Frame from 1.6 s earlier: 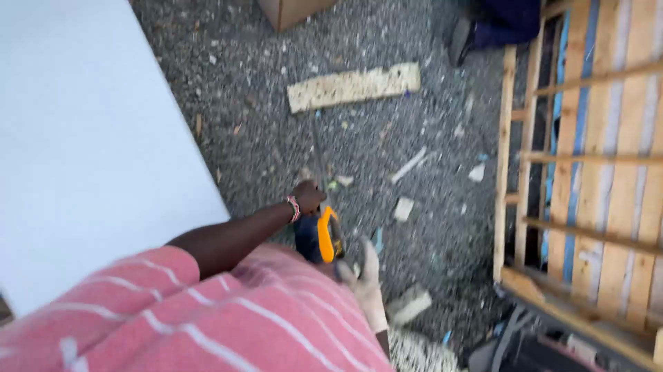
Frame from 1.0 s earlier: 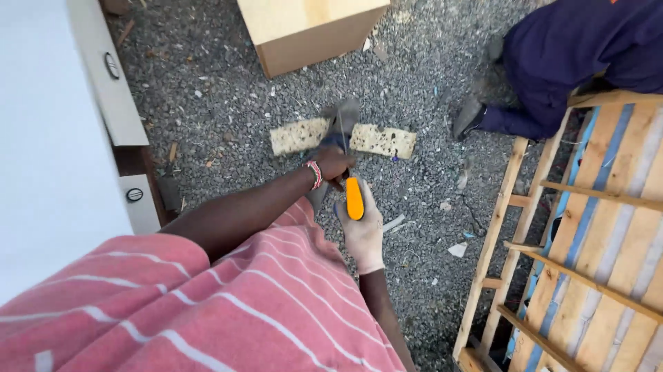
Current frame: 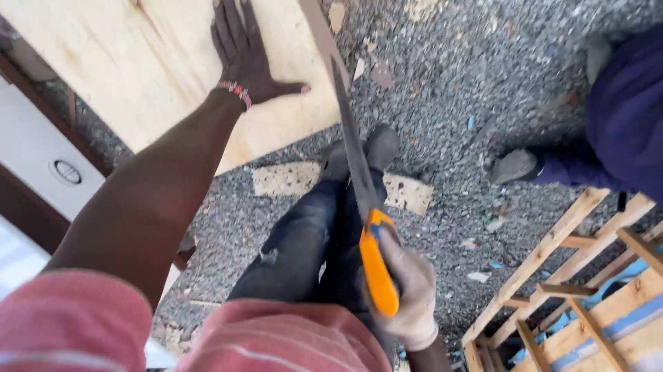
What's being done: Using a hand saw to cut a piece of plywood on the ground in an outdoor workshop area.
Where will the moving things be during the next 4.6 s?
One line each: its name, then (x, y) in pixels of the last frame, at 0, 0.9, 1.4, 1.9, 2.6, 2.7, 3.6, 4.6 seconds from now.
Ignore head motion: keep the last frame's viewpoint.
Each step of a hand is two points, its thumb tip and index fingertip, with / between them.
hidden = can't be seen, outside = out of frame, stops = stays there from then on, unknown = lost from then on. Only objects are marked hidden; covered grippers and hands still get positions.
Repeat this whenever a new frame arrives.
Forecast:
hand saw with orange handle: (369, 212) (374, 204) (346, 129) (339, 98) (336, 83) (333, 70) (329, 91) (357, 181)
left hand: (313, 87)/(244, 3) (310, 109)/(256, 15) (316, 108)/(258, 15) (321, 110)/(268, 18) (326, 106)/(274, 13) (325, 108)/(279, 30) (322, 108)/(274, 19) (325, 107)/(269, 8)
right hand: (364, 270)/(377, 229) (369, 265)/(381, 228) (342, 173)/(352, 127) (334, 139)/(344, 90) (330, 118)/(340, 70) (328, 101)/(338, 58) (321, 129)/(342, 79) (354, 247)/(382, 202)

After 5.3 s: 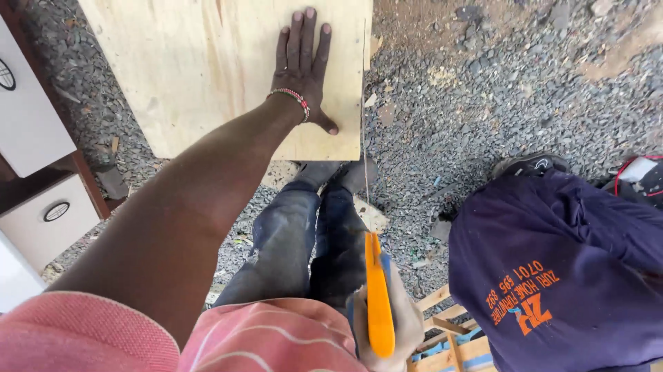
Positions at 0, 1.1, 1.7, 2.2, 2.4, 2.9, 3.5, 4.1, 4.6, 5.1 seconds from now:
hand saw with orange handle: (371, 236) (362, 29) (352, 115) (360, 32) (371, 167) outside outside (355, 76) outside outside
left hand: (337, 135)/(327, 26) outside outside outside outside outside outside outside outside outside
right hand: (364, 289)/(391, 261) (348, 79)/(374, 21) (326, 176)/(354, 129) (329, 102)/(358, 40) (345, 227)/(367, 194) (339, 13)/outside outside (333, 130)/(366, 77) outside outside

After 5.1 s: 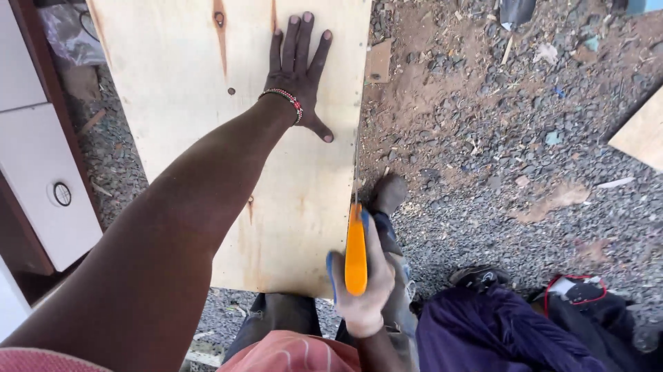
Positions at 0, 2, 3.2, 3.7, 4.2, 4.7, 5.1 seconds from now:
hand saw with orange handle: (356, 212) outside outside outside outside outside outside
right hand: (340, 246)/(370, 210) outside outside outside outside outside outside

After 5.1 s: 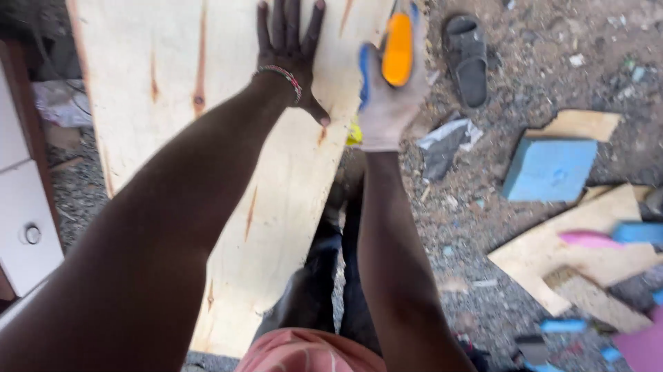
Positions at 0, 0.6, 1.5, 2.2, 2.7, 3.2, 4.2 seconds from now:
hand saw with orange handle: (400, 21) (382, 16) outside (359, 137) outside (375, 73) outside
left hand: (324, 130)/(316, 7) (323, 130)/(312, 10) (314, 131)/(306, 12) (313, 93)/outside outside unknown
right hand: (358, 48)/(409, 16) (344, 52)/(401, 12) (376, 9)/outside (328, 188)/(372, 148) outside (348, 114)/(401, 65) outside

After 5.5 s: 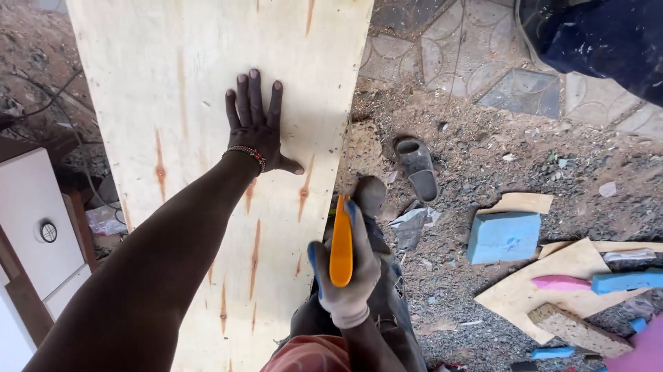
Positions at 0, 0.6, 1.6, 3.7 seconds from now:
hand saw with orange handle: (342, 205) (368, 56) (358, 104) hidden
left hand: (303, 172)/(276, 81) (303, 173)/(277, 82) (329, 19)/outside (316, 44)/outside
right hand: (316, 234)/(355, 201) (341, 80)/(383, 42) (331, 141)/(375, 108) unknown

